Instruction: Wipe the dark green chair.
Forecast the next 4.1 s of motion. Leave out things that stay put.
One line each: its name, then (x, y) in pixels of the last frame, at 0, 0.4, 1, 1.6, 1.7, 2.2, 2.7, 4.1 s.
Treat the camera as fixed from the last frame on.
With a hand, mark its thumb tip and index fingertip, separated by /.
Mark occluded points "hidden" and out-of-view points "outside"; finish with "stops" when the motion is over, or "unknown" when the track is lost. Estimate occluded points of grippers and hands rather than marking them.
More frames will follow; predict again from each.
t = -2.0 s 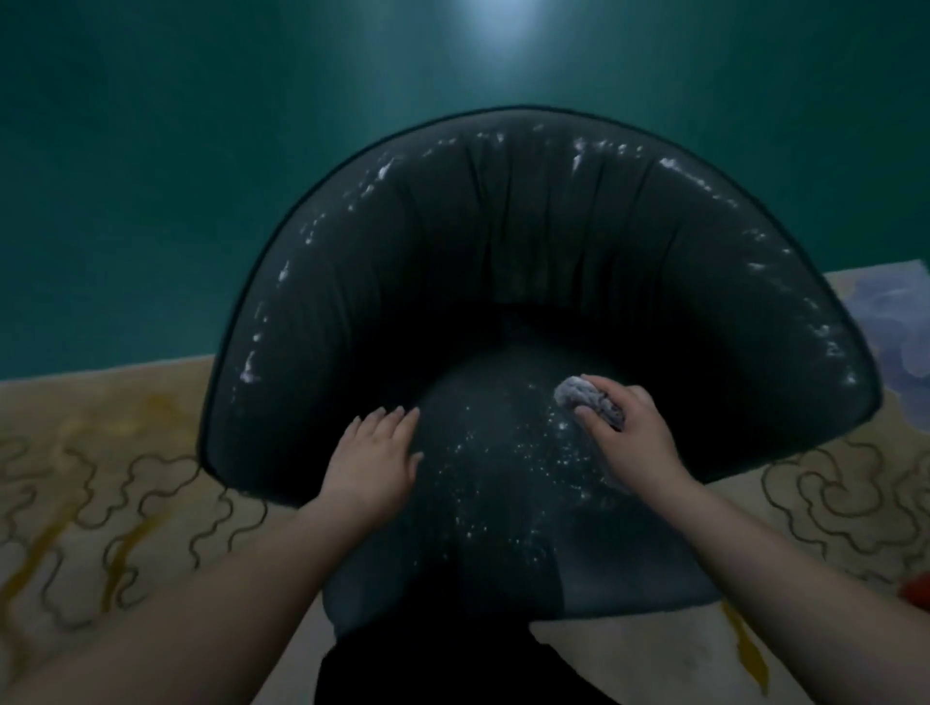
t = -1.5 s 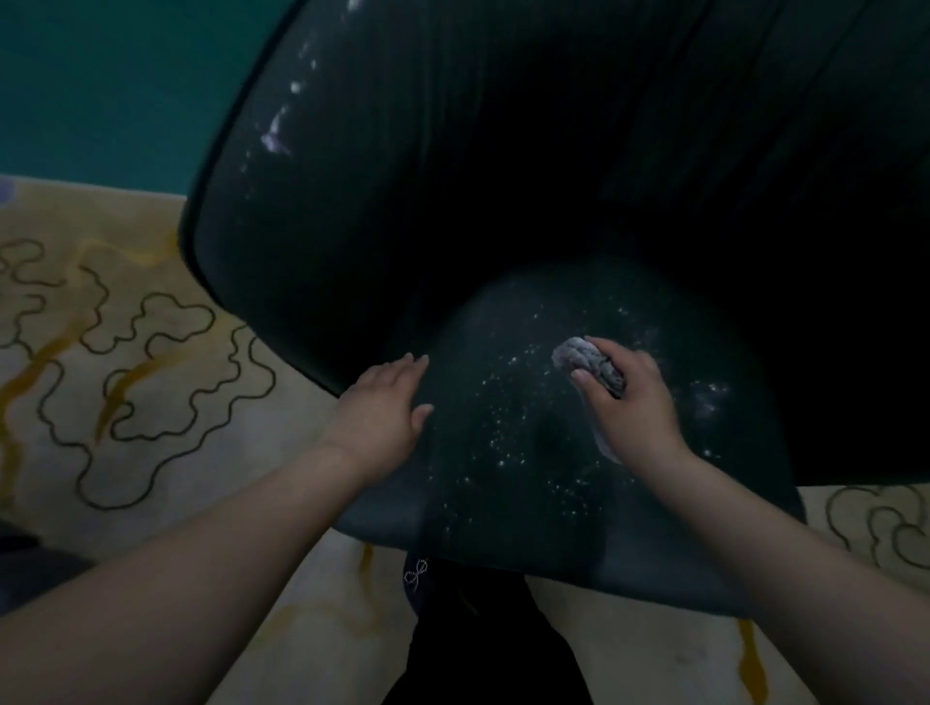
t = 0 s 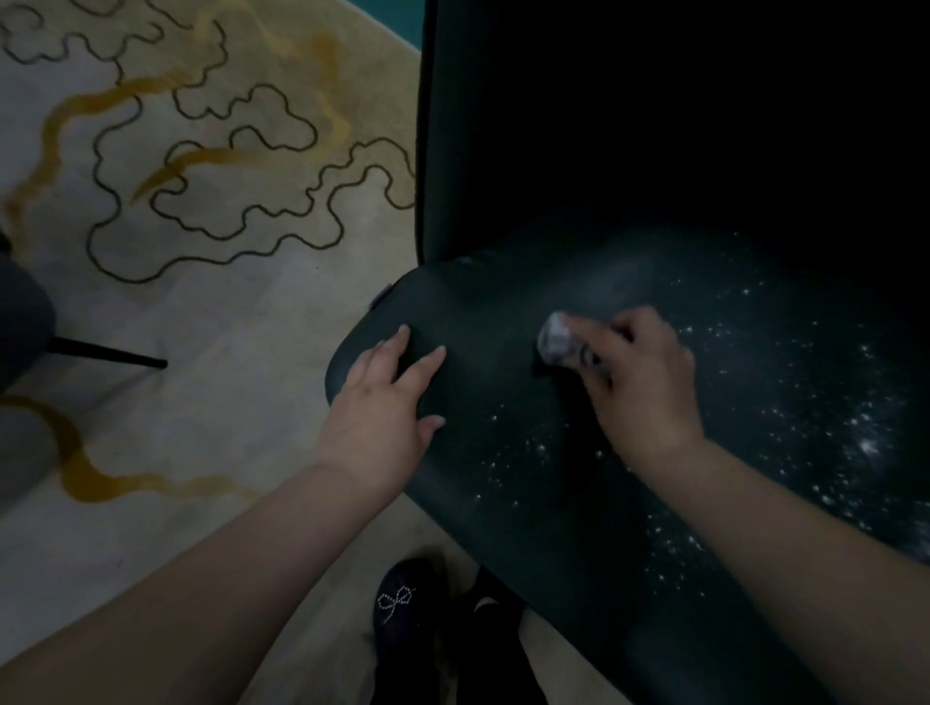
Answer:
crumpled grey cloth: (564, 343) (538, 409) (556, 370) (521, 439) (548, 418) (469, 499) (490, 492) (763, 334)
left hand: (444, 414)/(440, 337) (428, 440)/(430, 360) (443, 452)/(436, 373) (426, 434)/(434, 373) (425, 436)/(432, 375) (433, 448)/(433, 379) (435, 454)/(435, 384) (592, 357)/(603, 293)
right hand: (587, 369)/(567, 321) (574, 431)/(538, 393) (563, 392)/(547, 350) (548, 465)/(525, 416) (559, 446)/(551, 395) (489, 520)/(466, 478) (518, 520)/(493, 472) (755, 352)/(772, 307)

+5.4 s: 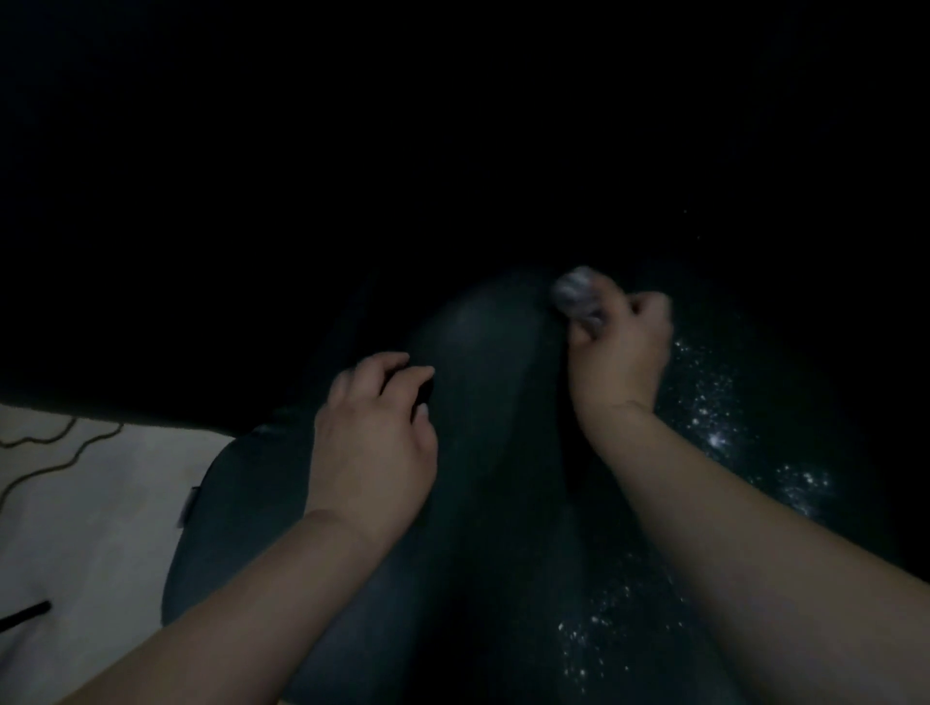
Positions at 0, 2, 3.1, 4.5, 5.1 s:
crumpled grey cloth: (580, 297) (656, 214) (668, 363) (631, 447) (676, 476)
left hand: (416, 416)/(422, 377) (529, 337)/(504, 275) (614, 373)/(607, 299) (588, 463)/(587, 384) (577, 493)/(583, 417)
right hand: (579, 324)/(587, 272) (659, 225)/(644, 198) (672, 390)/(667, 340) (626, 467)/(620, 420) (671, 494)/(673, 451)

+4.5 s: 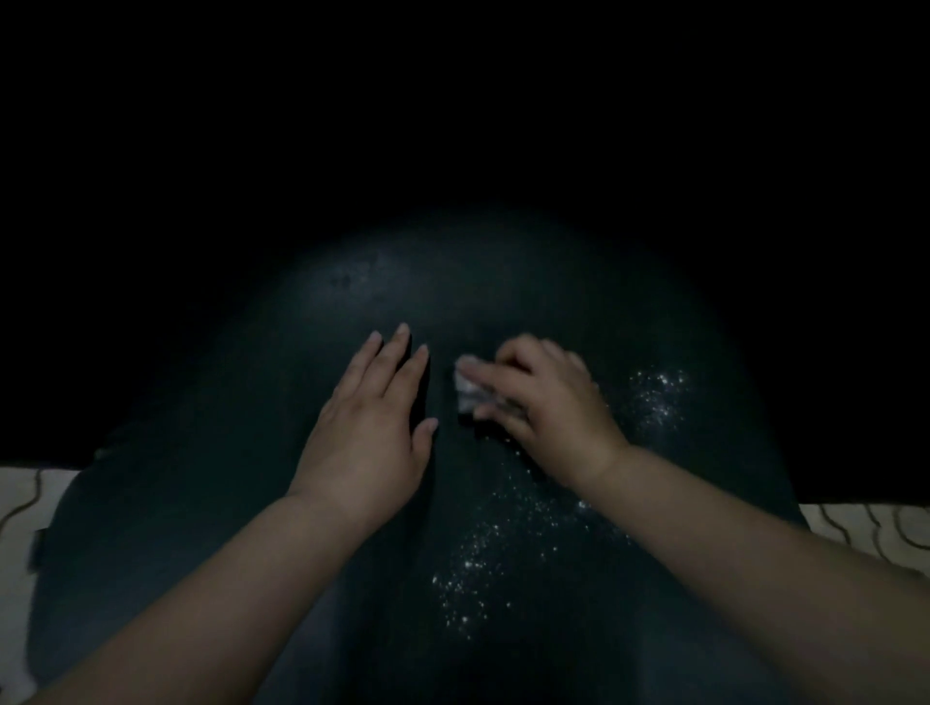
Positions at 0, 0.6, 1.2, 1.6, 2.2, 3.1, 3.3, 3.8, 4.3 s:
crumpled grey cloth: (478, 388) (518, 405) (630, 329) (607, 433) (709, 461) (508, 478) (534, 392) (545, 482) (509, 532)
left hand: (436, 414)/(420, 336) (431, 446)/(426, 370) (462, 440)/(462, 367) (471, 444)/(464, 367) (439, 495)/(444, 416) (394, 541)/(403, 459) (392, 540)/(396, 462) (377, 603)/(365, 523) (316, 617)/(306, 540)
right hand: (478, 409)/(462, 364) (518, 425)/(510, 381) (625, 341)/(631, 306) (603, 448)/(605, 410) (695, 462)/(729, 430) (513, 490)/(508, 447) (519, 404)/(536, 351) (541, 499)/(550, 445) (507, 537)/(539, 507)

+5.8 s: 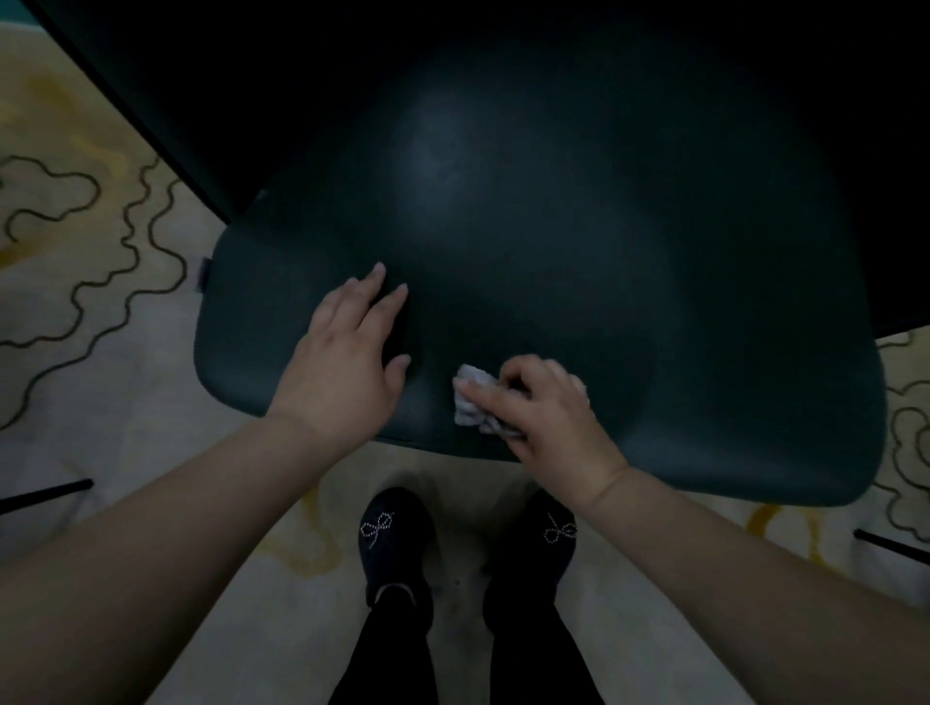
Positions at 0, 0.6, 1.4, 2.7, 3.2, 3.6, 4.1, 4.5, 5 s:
crumpled grey cloth: (481, 401) (502, 364) (481, 246) (318, 131) (265, 216) (337, 147) (421, 217) (482, 131) (649, 83)
left hand: (405, 356)/(397, 282) (403, 410)/(380, 302) (411, 332)/(364, 230) (323, 332)/(245, 259) (320, 337)/(239, 259) (340, 334)/(255, 251) (364, 284)/(337, 228) (452, 258)/(369, 178) (474, 240)/(422, 162)
right hand: (504, 425)/(468, 380) (526, 396)/(501, 337) (499, 268)/(478, 214) (324, 139)/(314, 103) (264, 215)/(258, 200) (356, 153)/(345, 138) (447, 217)/(420, 194) (496, 145)/(490, 106) (641, 97)/(658, 76)

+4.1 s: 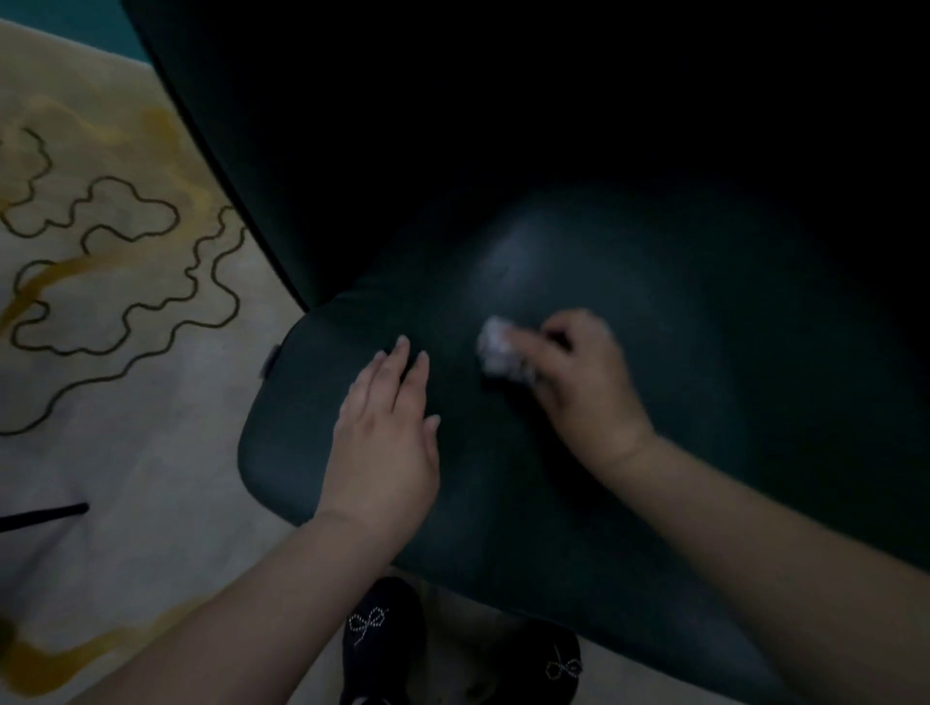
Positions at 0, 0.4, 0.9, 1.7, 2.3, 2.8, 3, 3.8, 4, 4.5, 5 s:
crumpled grey cloth: (504, 352) (578, 275) (749, 258) (784, 475) hidden hidden hidden hidden outside outside outside
left hand: (435, 411)/(419, 348) (533, 408)/(463, 308) (556, 388)/(517, 300) (540, 460)/(522, 361) unknown
right hand: (532, 359)/(508, 329) (589, 291)/(590, 254) (739, 269)/(759, 252) (774, 504)/(795, 437) unknown

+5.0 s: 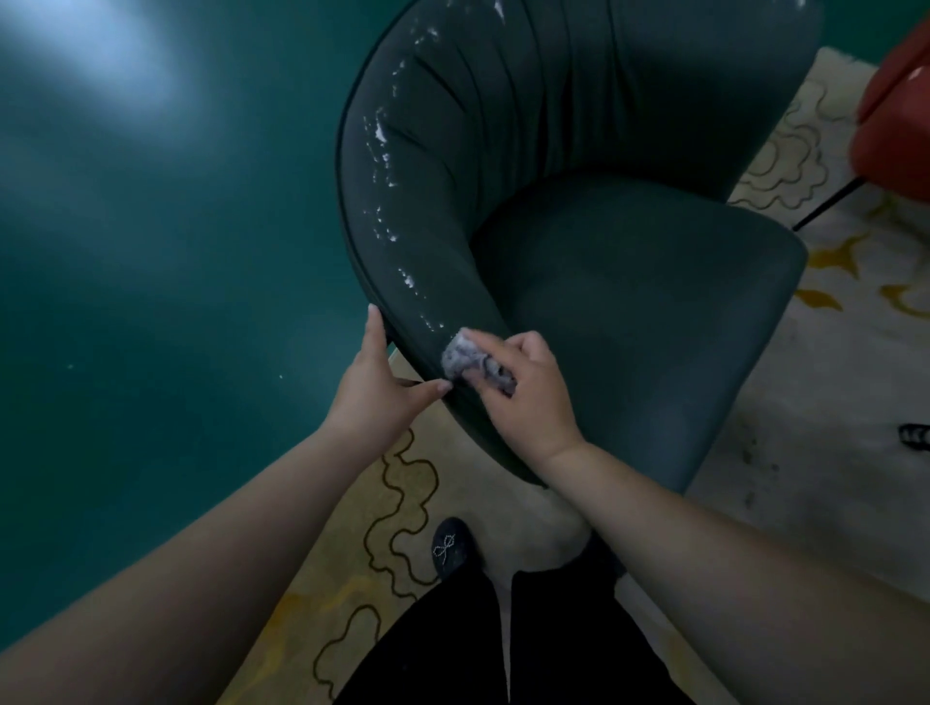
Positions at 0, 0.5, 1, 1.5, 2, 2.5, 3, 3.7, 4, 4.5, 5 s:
crumpled grey cloth: (477, 362) (478, 324) (445, 304) (422, 294) (398, 232) (386, 237) (376, 198) (377, 162) (376, 134) (384, 139) (393, 109)
left hand: (449, 385)/(374, 297) (439, 371)/(369, 286) (440, 372)/(371, 285) (429, 346)/(350, 251) (418, 327)/(343, 241) (394, 291)/(330, 203) (370, 254)/(329, 165) (370, 195)/(336, 113) (371, 199)/(338, 114) (371, 198)/(337, 110) (374, 185)/(343, 106)
right hand: (470, 368)/(463, 326) (473, 328)/(473, 288) (448, 311)/(443, 264) (421, 304)/(413, 249) (396, 244)/(385, 197) (393, 250)/(370, 203) (382, 212)/(361, 164) (381, 182)/(361, 130) (386, 155)/(366, 103) (393, 162)/(370, 107) (395, 119)/(387, 79)

